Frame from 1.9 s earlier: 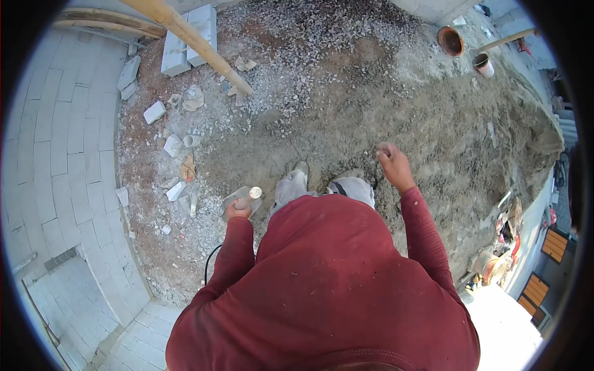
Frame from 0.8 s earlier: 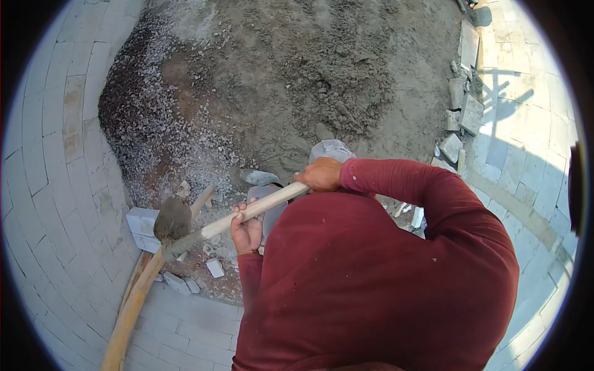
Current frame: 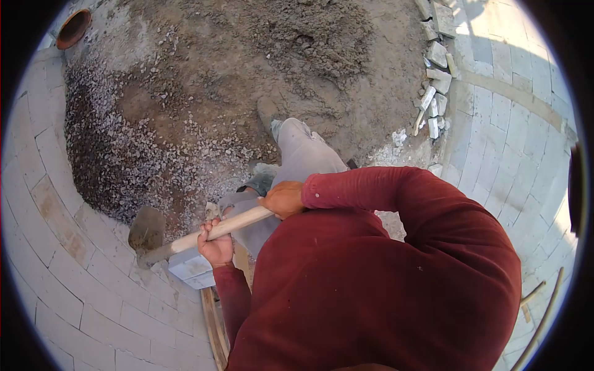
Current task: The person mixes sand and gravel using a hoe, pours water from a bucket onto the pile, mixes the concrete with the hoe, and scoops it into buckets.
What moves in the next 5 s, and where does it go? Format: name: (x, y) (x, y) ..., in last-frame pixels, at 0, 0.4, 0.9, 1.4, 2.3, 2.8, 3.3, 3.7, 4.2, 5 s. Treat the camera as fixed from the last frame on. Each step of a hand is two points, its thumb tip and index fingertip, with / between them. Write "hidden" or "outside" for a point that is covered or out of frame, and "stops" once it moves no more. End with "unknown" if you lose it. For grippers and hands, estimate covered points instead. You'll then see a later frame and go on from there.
wooden-handled hoe: (190, 241) (128, 171) (107, 175) (157, 151) (139, 186) (207, 146) (202, 171) (205, 177) (290, 121) (189, 129)
left hand: (206, 229)/(204, 227) (149, 171)/(150, 173) (118, 170)/(117, 174) (175, 140)/(177, 141) (150, 182)/(149, 186) (230, 136)/(229, 138) (232, 167)/(227, 170) (221, 170)/(221, 171) (318, 118)/(318, 118) (214, 118)/(206, 125)
right hand: (275, 211)/(268, 203) (200, 205)/(197, 195) (130, 197)/(131, 195) (186, 166)/(188, 165) (166, 198)/(167, 197) (249, 154)/(250, 152) (265, 189)/(258, 182) (239, 188)/(239, 187) (340, 145)/(340, 139) (226, 136)/(226, 134)

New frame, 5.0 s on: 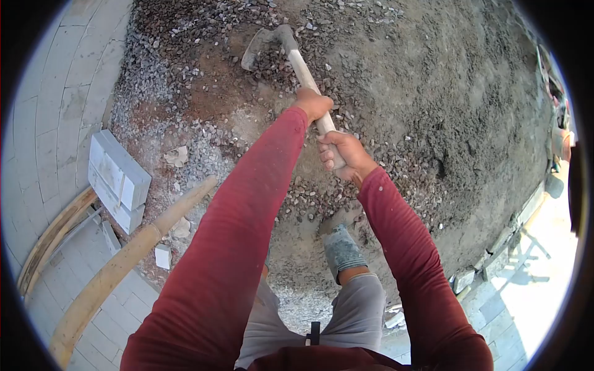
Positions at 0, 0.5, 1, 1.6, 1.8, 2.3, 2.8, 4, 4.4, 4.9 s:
wooden-handled hoe: (301, 70) (381, 197) (245, 82) (400, 234) (373, 279) (99, 298) hidden hidden outside outside
left hand: (329, 105)/(307, 97) (396, 255)/(392, 245) (256, 104)/(253, 106) (411, 274)/(411, 267) (398, 313)/(397, 305) (189, 288)/(190, 294) unknown
right hand: (322, 140)/(323, 138) (379, 301)/(382, 290) (246, 140)/(247, 140) (398, 333)/(403, 321) (386, 347)/(396, 335) outside/(363, 369) unknown

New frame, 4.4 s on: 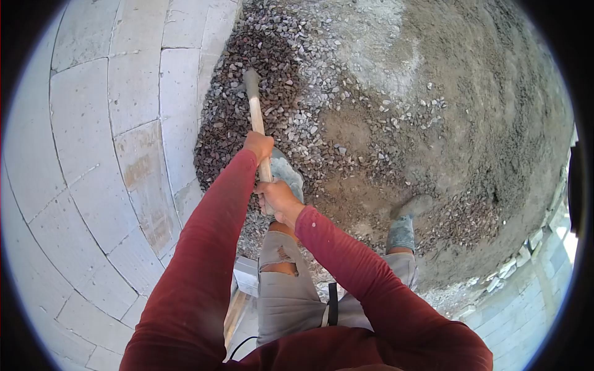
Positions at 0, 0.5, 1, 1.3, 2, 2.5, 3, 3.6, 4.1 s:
wooden-handled hoe: (256, 113) (437, 182) (396, 122) (272, 36) (413, 158) (431, 185) (354, 168) (438, 196) (385, 111)
left hand: (269, 140)/(262, 142) (446, 190)/(444, 189) (403, 145)/(400, 136) (275, 57)/(272, 60) (425, 184)/(423, 183) (436, 207)/(434, 208) (360, 169)/(357, 171) (458, 234)/(453, 229) (390, 129)/(380, 126)
right hand: (255, 186)/(258, 185) (465, 282)/(461, 274) (402, 253)/(397, 237) (264, 89)/(265, 88) (430, 229)/(429, 227) (438, 279)/(433, 266) (391, 226)/(389, 224) (449, 296)/(449, 281) (404, 180)/(401, 177)

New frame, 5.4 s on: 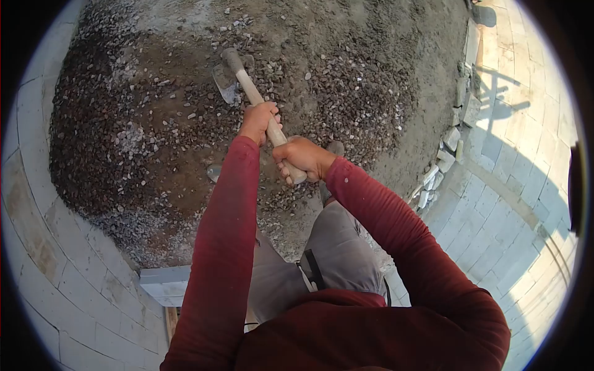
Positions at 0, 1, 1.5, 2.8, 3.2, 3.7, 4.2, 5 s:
wooden-handled hoe: (249, 87) (194, 115) (329, 127) (275, 162) (219, 153) (353, 158) (365, 99) (401, 138)
left hand: (273, 106)/(273, 108) (230, 128)/(228, 130) (372, 166)/(361, 158) (337, 173)/(331, 174) (258, 161)/(255, 163) (402, 184)/(392, 178) (372, 169)/(345, 148) (367, 305)/(347, 298)
right hand: (274, 159)/(276, 160) (251, 170)/(249, 166) (382, 211)/(376, 198) (366, 211)/(358, 204) (278, 195)/(275, 193) (415, 213)/(412, 206) (418, 161)/(414, 156) (424, 171)/(423, 169)

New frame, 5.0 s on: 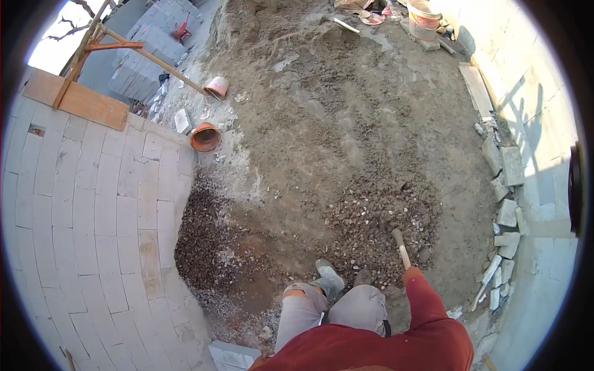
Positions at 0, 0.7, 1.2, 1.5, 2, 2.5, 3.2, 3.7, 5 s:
wooden-handled hoe: (403, 250) (407, 260) (414, 235) stops
large white bucket with orange label: (423, 19) (423, 19) (423, 19) (423, 19) (423, 19) (423, 19) (423, 20) (428, 17) (438, 46)
left hand: (276, 351)/(272, 345) (240, 221)/(240, 219) (281, 146)/(279, 146) (287, 106)/(286, 110) (343, 11)/(343, 16) (349, 3)/(350, 5) (412, 1)/(412, 5) (421, 2)/(420, 1) (441, 18)/(443, 25)
right hand: (404, 275)/(409, 273) (410, 297)/(411, 300) (423, 132)/(421, 133) (422, 75)/(422, 78) (407, 89)/(405, 93) (416, 26)/(415, 29) outside (298, 8)/(298, 8) (416, 26)/(412, 33)

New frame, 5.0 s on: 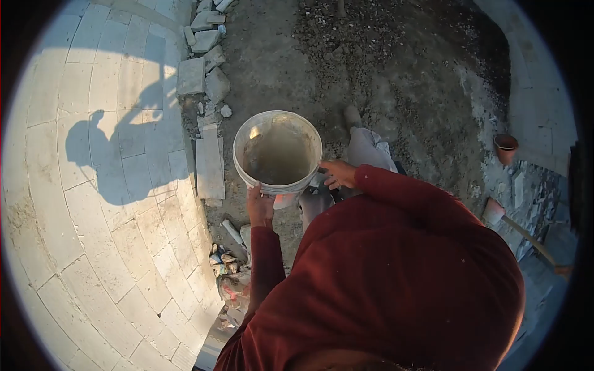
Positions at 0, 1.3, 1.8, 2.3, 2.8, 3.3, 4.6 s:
large white bucket with orange label: (278, 156) (304, 52) (258, 160) (228, 222) (238, 211) (238, 211) hidden
left hand: (257, 184)/(258, 178) (288, 63)/(291, 68) (255, 171)/(258, 168) (225, 226)/(226, 222) (254, 208)/(260, 202) (323, 201)/(319, 193) outside
right hand: (320, 161)/(323, 164) (353, 29)/(352, 38) (449, 150)/(451, 154) (426, 102)/(425, 98) (430, 148)/(431, 144) (417, 126)/(415, 122) (341, 13)/(340, 18)

